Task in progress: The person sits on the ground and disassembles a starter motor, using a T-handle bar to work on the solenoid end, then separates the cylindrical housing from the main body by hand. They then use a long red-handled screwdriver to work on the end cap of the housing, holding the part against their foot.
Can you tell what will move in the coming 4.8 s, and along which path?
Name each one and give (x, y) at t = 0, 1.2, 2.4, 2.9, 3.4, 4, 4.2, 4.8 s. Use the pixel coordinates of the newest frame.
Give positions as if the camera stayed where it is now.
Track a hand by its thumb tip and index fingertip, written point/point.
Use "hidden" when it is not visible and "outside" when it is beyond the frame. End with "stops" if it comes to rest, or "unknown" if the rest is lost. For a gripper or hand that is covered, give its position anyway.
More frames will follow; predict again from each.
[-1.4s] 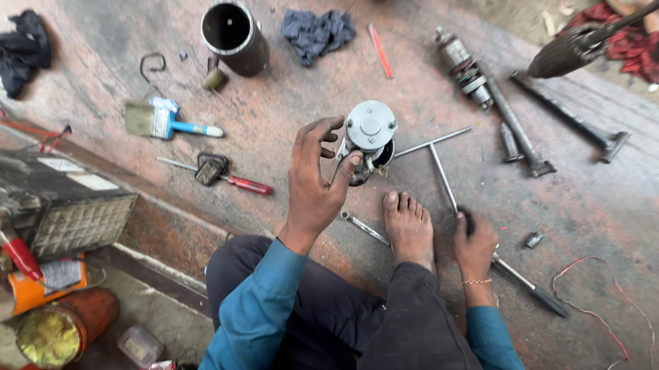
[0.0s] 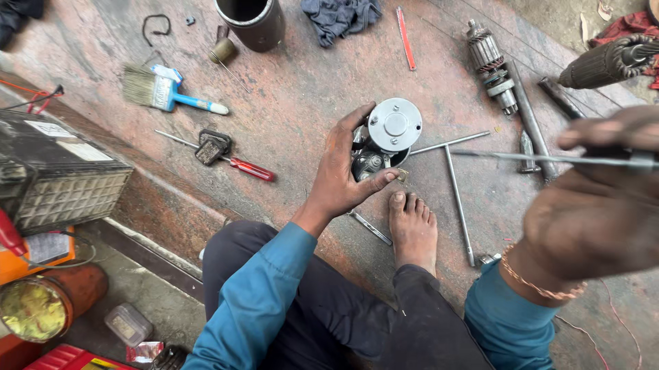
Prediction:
starter motor body with solenoid: (373, 160) (370, 163) (371, 164) (371, 163) (358, 156) (357, 137) (356, 137) (357, 132)
black motor housing with silver end cap: (394, 126) (391, 124) (391, 124) (395, 126) (399, 143) (399, 142) (399, 141) (403, 132)
long steel through bolt: (546, 158) (419, 142) (339, 242) stops
long steel through bolt: hidden (388, 133) (318, 197) stops
left hand: (398, 178)/(367, 106) (321, 123)/(342, 102) (333, 121)/(357, 125) (379, 185)/(361, 116) (379, 185)/(377, 110) (361, 166)/(356, 110) (367, 165)/(362, 107) (363, 151)/(355, 108)
right hand: (607, 136)/(601, 126) (379, 132)/(398, 121) (352, 200)/(347, 189) (403, 188)/(395, 185) (412, 186)/(405, 183) (404, 186)/(420, 165) (382, 185)/(432, 129) (366, 157)/(394, 109)

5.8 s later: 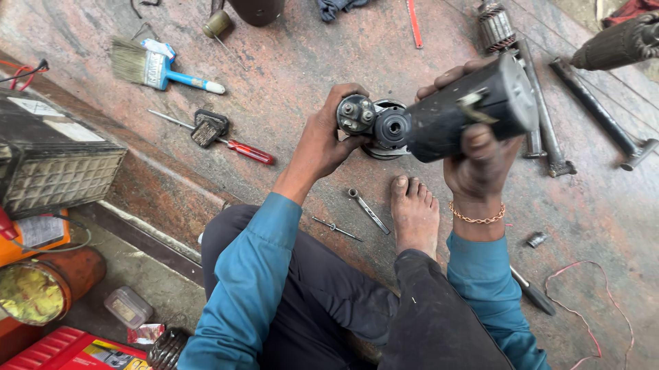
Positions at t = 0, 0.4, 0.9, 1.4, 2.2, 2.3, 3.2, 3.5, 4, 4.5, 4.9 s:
starter motor body with solenoid: (373, 121) (374, 121) (375, 120) (349, 104) (291, 83) (291, 82) (291, 77) stops
black motor housing with silver end cap: (472, 108) (444, 188) (409, 209) (409, 207) (409, 206) (409, 206) (407, 204) stops
short wide steel pipe: (385, 153) (385, 153) (385, 153) (385, 153) (385, 153) (385, 153) (385, 153) (385, 153) (387, 128) (388, 73) (386, 74)
left hand: (371, 142)/(359, 92) (371, 143)/(361, 92) (383, 139)/(369, 98) (341, 104)/(327, 79) (264, 71)/(277, 81) (262, 70)/(277, 78) (267, 72)/(285, 70) (294, 76)/(287, 79) (370, 137)/(355, 112) (375, 109)/(367, 78) (407, 190)/(385, 160)
right hand: (474, 143)/(472, 76) (486, 174)/(435, 155) (421, 193)/(402, 190) (421, 192)/(405, 186) (421, 191)/(407, 188) (421, 189)/(403, 189) (419, 187)/(402, 188) (418, 187)/(403, 187) stops

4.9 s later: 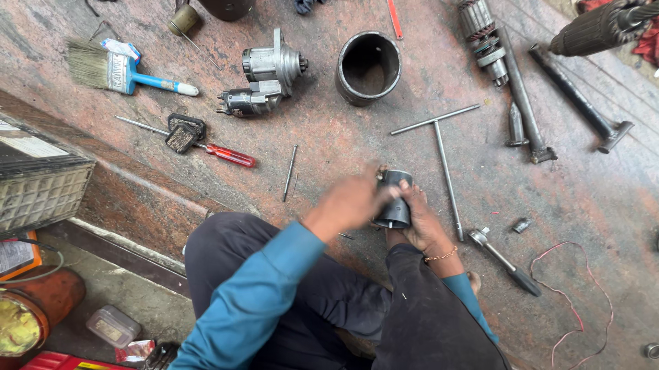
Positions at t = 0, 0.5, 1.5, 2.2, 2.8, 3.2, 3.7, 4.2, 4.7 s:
black motor housing with silver end cap: (393, 198) (372, 193) (350, 167) (375, 169) (374, 169) (377, 168) (387, 166) (379, 172) (379, 172)
long red-handled screwdriver: (209, 148) (209, 148) (209, 149) (236, 172) (462, 138) (482, 158) (514, 178) (405, 168) (387, 136)
left hand: (395, 192)/(371, 160) (376, 176)/(339, 177) (374, 148)/(394, 166) (400, 182)/(387, 161) (386, 185)/(363, 149) (381, 185)/(371, 150) (420, 175)/(382, 121) (331, 121)/(280, 77) (350, 128)/(362, 113)
right hand: (406, 183)/(394, 181) (373, 188)/(386, 170) (241, 178)/(243, 172) (244, 200)/(259, 173) (541, 139)/(506, 151) (573, 158)/(530, 169) (638, 201)/(586, 199) (459, 176)/(457, 166) (448, 211)/(462, 191)

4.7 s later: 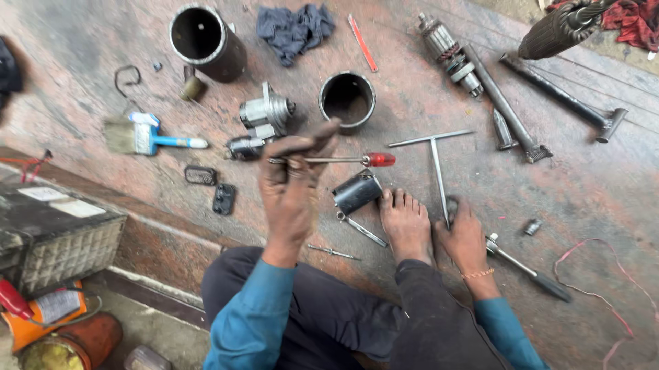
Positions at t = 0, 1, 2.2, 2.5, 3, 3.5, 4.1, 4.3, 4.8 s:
steel T-handle wrench: (439, 173) (450, 194) (507, 215) (410, 194) (401, 196) (402, 191) (401, 187) (415, 178) (450, 172)
long red-handled screwdriver: (355, 159) (368, 150) (344, 150) (340, 150) (344, 148) (344, 151) (345, 155) (341, 149) (346, 155)
left hand: (299, 158)/(308, 145) (360, 166)/(370, 148) (338, 159)/(347, 143) (327, 159)/(332, 141) (337, 160)/(344, 140) (334, 155)/(342, 138) (333, 158)/(338, 136) (331, 157)/(336, 142) (293, 150)/(301, 134)
right hand: (442, 220)/(451, 199) (467, 244)/(473, 221) (478, 252)/(483, 230) (442, 236)/(442, 213) (437, 240)/(433, 216) (438, 239)/(438, 216) (437, 232)/(435, 212) (449, 230)/(448, 207) (468, 210)/(472, 193)

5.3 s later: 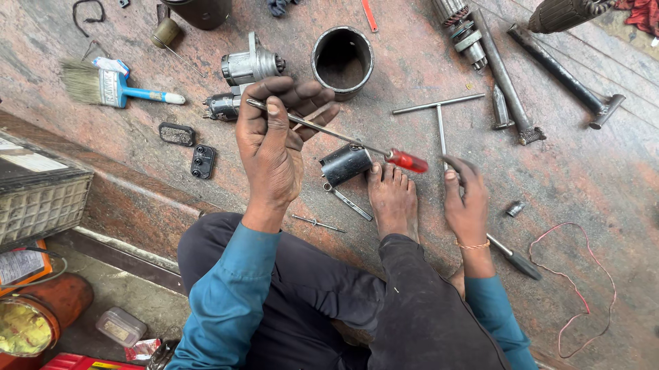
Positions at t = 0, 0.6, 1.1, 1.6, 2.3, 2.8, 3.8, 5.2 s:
long red-handled screwdriver: (376, 150) (381, 174) (382, 174) (439, 189) (400, 195) (389, 200) (404, 197) (447, 172)
left hand: (274, 102)/(287, 86) (262, 97)/(275, 76) (243, 91)/(250, 63) (159, 87)/(165, 55) (378, 194)/(383, 185) (372, 195)/(380, 191) (301, 144)/(296, 119) (425, 166)/(455, 145)
right hand: (445, 173)/(448, 158) (406, 202)/(407, 178) (407, 203)/(408, 178) (445, 203)/(443, 183) (417, 216)/(415, 192) (408, 220)/(410, 194) (427, 212)/(415, 197) (433, 176)/(433, 175)

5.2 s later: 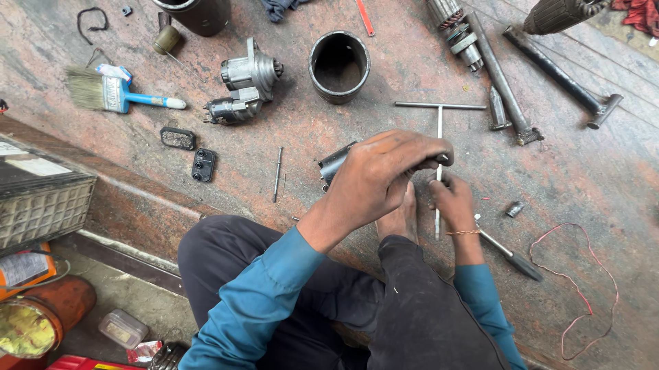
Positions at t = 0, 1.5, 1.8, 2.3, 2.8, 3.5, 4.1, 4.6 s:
steel T-handle wrench: (440, 139) (613, 181) (612, 188) (601, 211) (601, 199) (580, 197) (591, 197) (588, 198)
long red-handled screwdriver: (441, 173) (465, 182) (462, 178) (466, 176) (453, 165) (455, 168) (452, 166) (449, 162)
left hand: (416, 166)/(443, 145) (435, 178)/(473, 170) (434, 174)/(467, 165) (439, 175)/(472, 166) (433, 164)/(461, 153) (429, 169)/(461, 159) (429, 167)/(458, 153) (427, 163)/(455, 151)
right hand: (430, 177)/(430, 176) (641, 228)/(630, 216) (638, 226)/(627, 215) (634, 223)/(626, 211) (630, 222)/(624, 209) (622, 227)/(619, 212) (621, 233)/(624, 217) (613, 233)/(615, 216)

